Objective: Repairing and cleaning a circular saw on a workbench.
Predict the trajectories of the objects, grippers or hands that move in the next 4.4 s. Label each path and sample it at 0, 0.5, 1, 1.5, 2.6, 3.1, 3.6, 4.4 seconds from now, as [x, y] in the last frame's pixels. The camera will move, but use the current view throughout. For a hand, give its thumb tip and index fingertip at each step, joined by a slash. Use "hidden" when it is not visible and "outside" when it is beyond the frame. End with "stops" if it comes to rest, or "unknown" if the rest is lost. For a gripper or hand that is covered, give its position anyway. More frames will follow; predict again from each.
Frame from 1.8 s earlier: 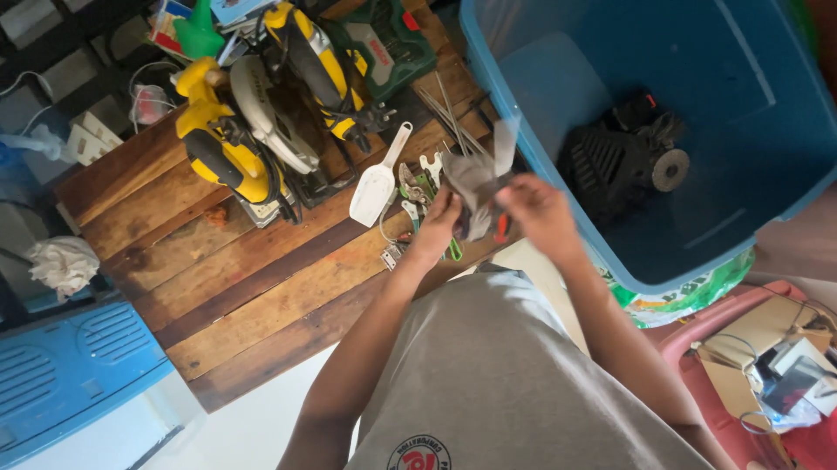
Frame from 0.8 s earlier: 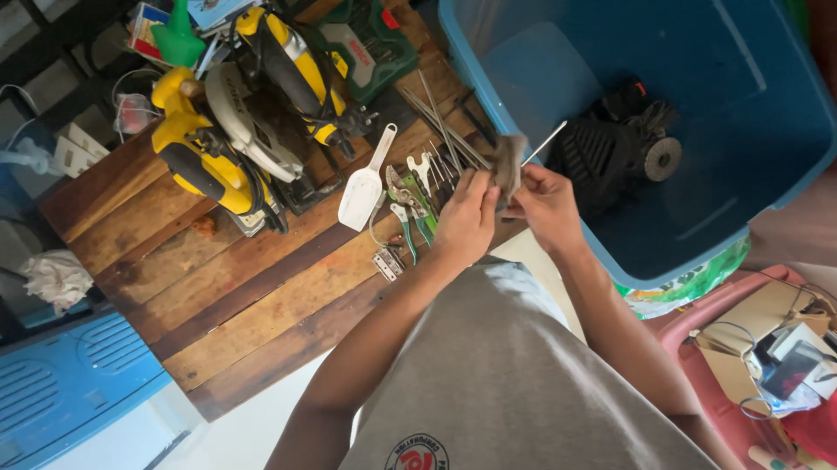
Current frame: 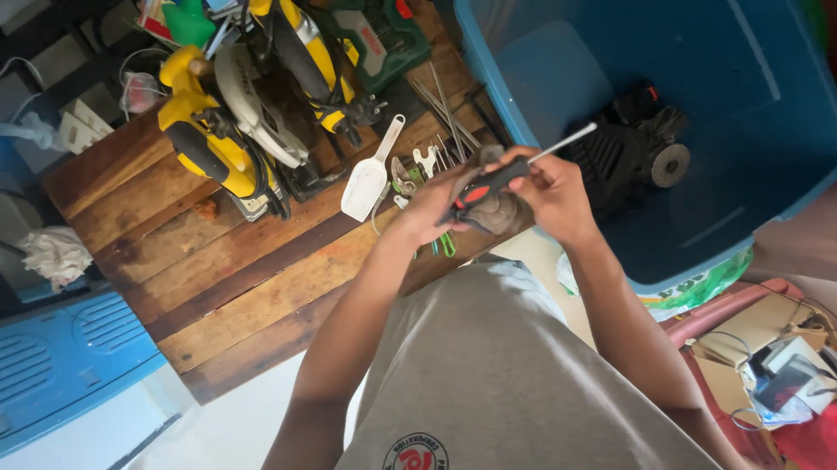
gray cleaning rag: [494, 206] [480, 217] [481, 217] [511, 188] [494, 184] [478, 226] [423, 238] [424, 206]
red and black screwdriver: [510, 171] [519, 155] [552, 161] [599, 132] [532, 193] [559, 158] hidden hidden
red and black screwdriver: hidden hidden hidden hidden hidden hidden [485, 165] [461, 180]
left hand: [469, 169]/[483, 167] [462, 185]/[480, 178] [467, 191]/[477, 180] [498, 169]/[503, 157] [480, 167]/[480, 164] [461, 228]/[467, 216] [400, 229]/[398, 225] [398, 211]/[407, 204]
right hand: [508, 181]/[501, 163] [528, 161]/[513, 146] [555, 166]/[548, 140] [601, 129]/[600, 123] [532, 186]/[540, 191] [567, 117]/[563, 110] [498, 152]/[496, 143] [462, 206]/[472, 188]

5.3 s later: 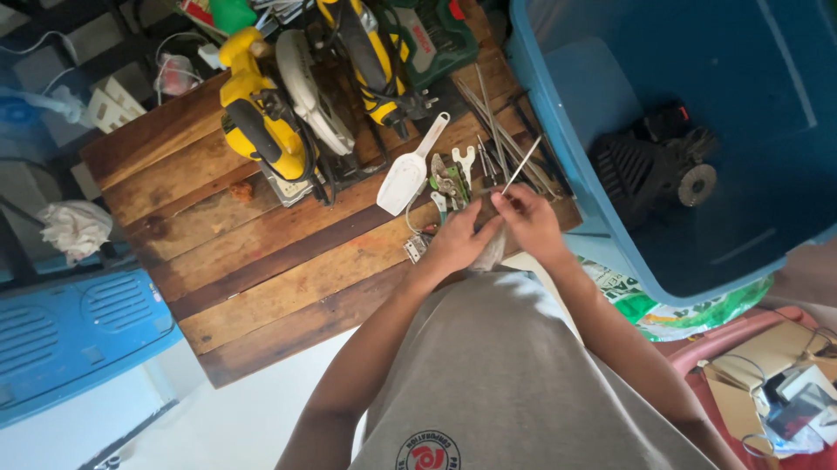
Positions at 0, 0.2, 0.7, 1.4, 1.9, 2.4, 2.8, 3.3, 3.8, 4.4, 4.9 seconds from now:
gray cleaning rag: [488, 243] [497, 248] [465, 260] [469, 180] [446, 194] [500, 219] [511, 234] [492, 241] [498, 220] [500, 208] [496, 218]
red and black screwdriver: [504, 192] [512, 191] [500, 195] [472, 236] [492, 196] [517, 198] [533, 188] [591, 158] [675, 114] [584, 156] [559, 185]
left hand: [499, 219]/[490, 204] [488, 201]/[498, 221] [474, 214]/[472, 241] [453, 188]/[455, 192] [416, 183]/[433, 183] [494, 218]/[487, 191] [513, 213]/[509, 206] [486, 208]/[499, 217] [487, 192]/[484, 206] [486, 195]/[482, 189] [478, 193]/[471, 202]
right hand: [498, 201]/[495, 193] [508, 189]/[496, 195] [509, 171]/[503, 182] [463, 216]/[460, 231] [491, 193]/[481, 187] [516, 190]/[517, 187] [530, 189]/[529, 185] [607, 145]/[606, 146] [687, 106]/[687, 108] [588, 145]/[588, 143] [558, 176]/[559, 180]

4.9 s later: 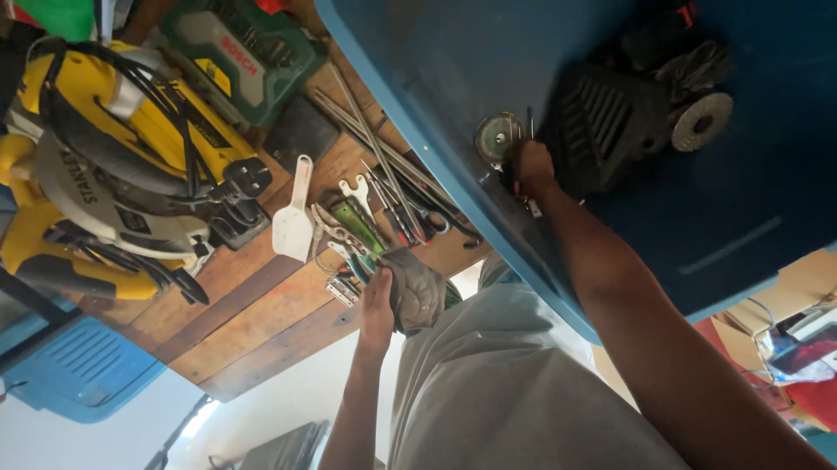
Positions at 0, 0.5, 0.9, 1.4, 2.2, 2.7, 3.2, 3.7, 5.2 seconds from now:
gray cleaning rag: [416, 290] [416, 299] [406, 307] [407, 289] [337, 324] [371, 260] [370, 321] [380, 332] [376, 374]
red and black screwdriver: [515, 163] [502, 170] [502, 185] hidden hidden hidden hidden hidden hidden
red and black screwdriver: [409, 218] [409, 218] [409, 218] [409, 218] [414, 217] [353, 297] [366, 312] [379, 300] [391, 356]
left hand: [384, 274]/[387, 266] [387, 289]/[387, 278] [384, 303]/[381, 282] [375, 285]/[377, 265] [297, 321]/[314, 296] [358, 289]/[355, 266] [366, 326]/[363, 299] [333, 306]/[361, 290] [368, 371]/[362, 343]
right hand: [513, 152]/[517, 153] [507, 174]/[509, 168] [503, 161]/[512, 153] [489, 209]/[485, 199] [408, 261]/[412, 235] [363, 358]/[357, 325] [353, 377]/[358, 347] [377, 313]/[375, 306] [387, 363]/[387, 337]

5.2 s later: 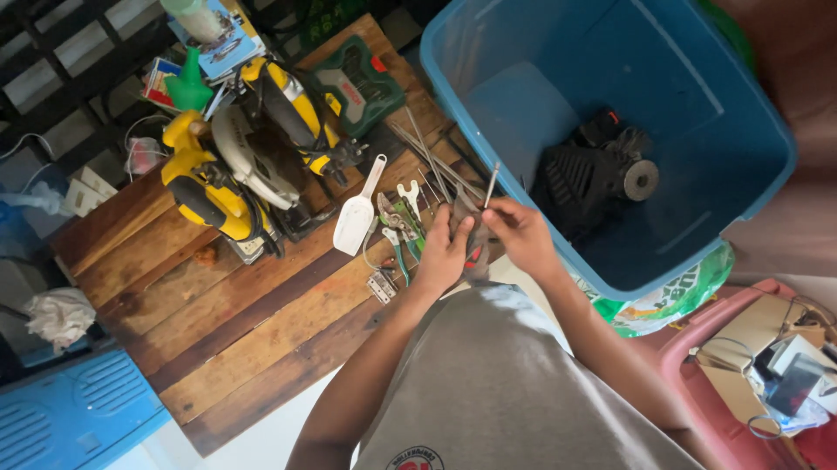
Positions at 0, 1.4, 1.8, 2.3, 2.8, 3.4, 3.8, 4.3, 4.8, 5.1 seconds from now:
gray cleaning rag: [471, 235] [470, 225] [470, 220] [475, 223] [462, 250] [421, 264] [421, 256] [441, 227] [457, 244] [456, 239]
red and black screwdriver: [483, 222] [536, 191] [535, 207] [531, 200] [537, 172] hidden hidden hidden hidden hidden
left hand: [471, 220]/[462, 212] [460, 206]/[458, 210] [457, 201]/[459, 204] [462, 200]/[461, 208] [449, 221]/[448, 226] [406, 236]/[399, 238] [403, 235]/[392, 235] [445, 219]/[426, 201] [433, 211]/[439, 222] [428, 217]/[443, 218]
right hand: [485, 214]/[482, 206] [535, 185]/[541, 181] [532, 221]/[537, 216] [528, 214]/[539, 209] [538, 135]/[539, 129] [463, 205]/[466, 198] [447, 220]/[459, 218] [458, 225]/[455, 217] [457, 190]/[451, 197] [479, 174]/[472, 178]

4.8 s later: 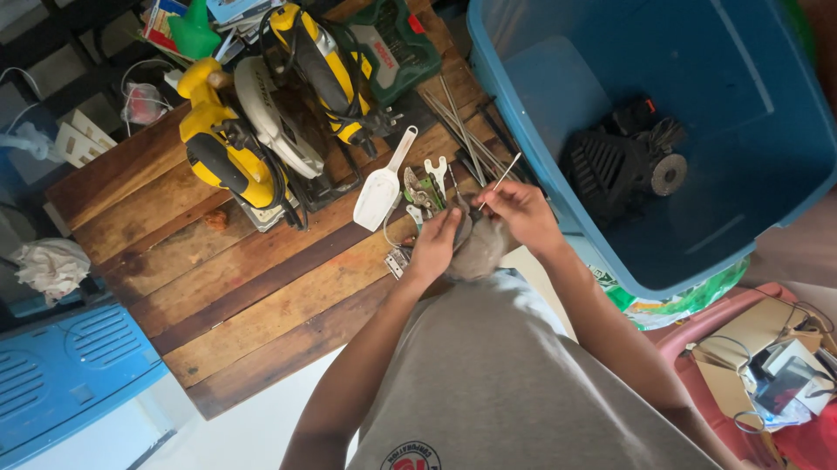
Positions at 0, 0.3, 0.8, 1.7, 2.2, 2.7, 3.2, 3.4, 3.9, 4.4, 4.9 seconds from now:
gray cleaning rag: [479, 248] [479, 244] [479, 223] [496, 225] [504, 222] [498, 222] [498, 223] [499, 221] [454, 227] [381, 246] [386, 230]
red and black screwdriver: [481, 206] [496, 202] [487, 192] [631, 157] [577, 174] [551, 190] [548, 186] [549, 187] hidden hidden hidden
green-handled tin snips: [416, 204] [416, 204] [416, 204] [416, 204] [416, 204] [416, 204] [416, 204] [416, 204] [416, 204] [416, 204] [434, 196]
left hand: [457, 213]/[461, 224] [452, 218]/[466, 220] [491, 229]/[472, 200] [482, 197]/[491, 202] [488, 192]/[478, 201] [478, 194]/[472, 208] [478, 196]/[477, 210] [478, 197]/[468, 209] [428, 212]/[426, 214] [347, 235]/[356, 230] [352, 222]/[356, 219]
right hand: [487, 196]/[479, 201] [511, 180]/[502, 183] [486, 200]/[481, 194] [632, 153]/[626, 142] [573, 176]/[580, 169] [540, 202]/[545, 201] [550, 190]/[547, 183] [553, 180]/[552, 173] [582, 106]/[582, 96] [436, 212]/[453, 185] [445, 203]/[450, 180]

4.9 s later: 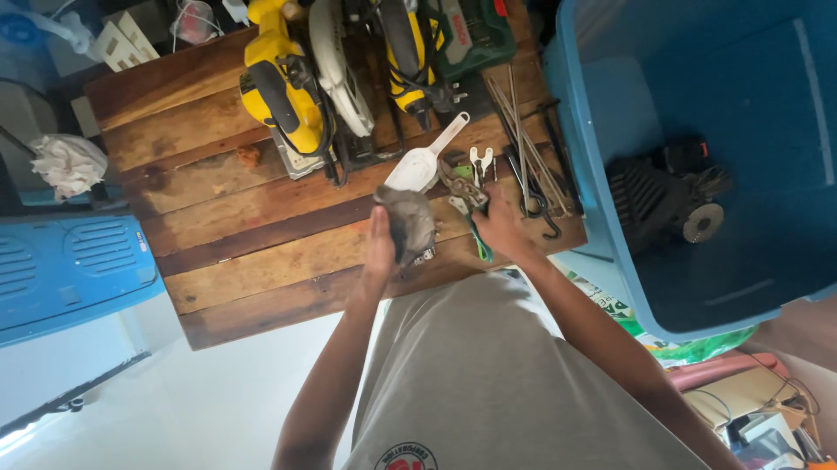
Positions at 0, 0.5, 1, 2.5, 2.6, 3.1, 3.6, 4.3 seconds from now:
gray cleaning rag: [409, 223] [478, 167] [436, 154] [462, 243] [465, 240] [486, 251] [469, 192] [509, 209]
green-handled tin snips: [466, 200] [484, 218] [502, 213] [540, 179] [540, 178] [551, 167] [512, 202] [580, 213]
left hand: [379, 209]/[381, 204] [470, 170]/[461, 154] [409, 122]/[434, 133] [481, 196]/[499, 212] [480, 193]/[491, 216] [516, 230]/[512, 220] [455, 172]/[462, 164] [517, 179]/[501, 207]
right hand: [476, 211]/[486, 189] [495, 235]/[494, 210] [519, 235]/[519, 208] [523, 206]/[526, 184] [525, 205]/[527, 183] [572, 186]/[550, 167] [521, 220]/[526, 200] [591, 233]/[591, 224]

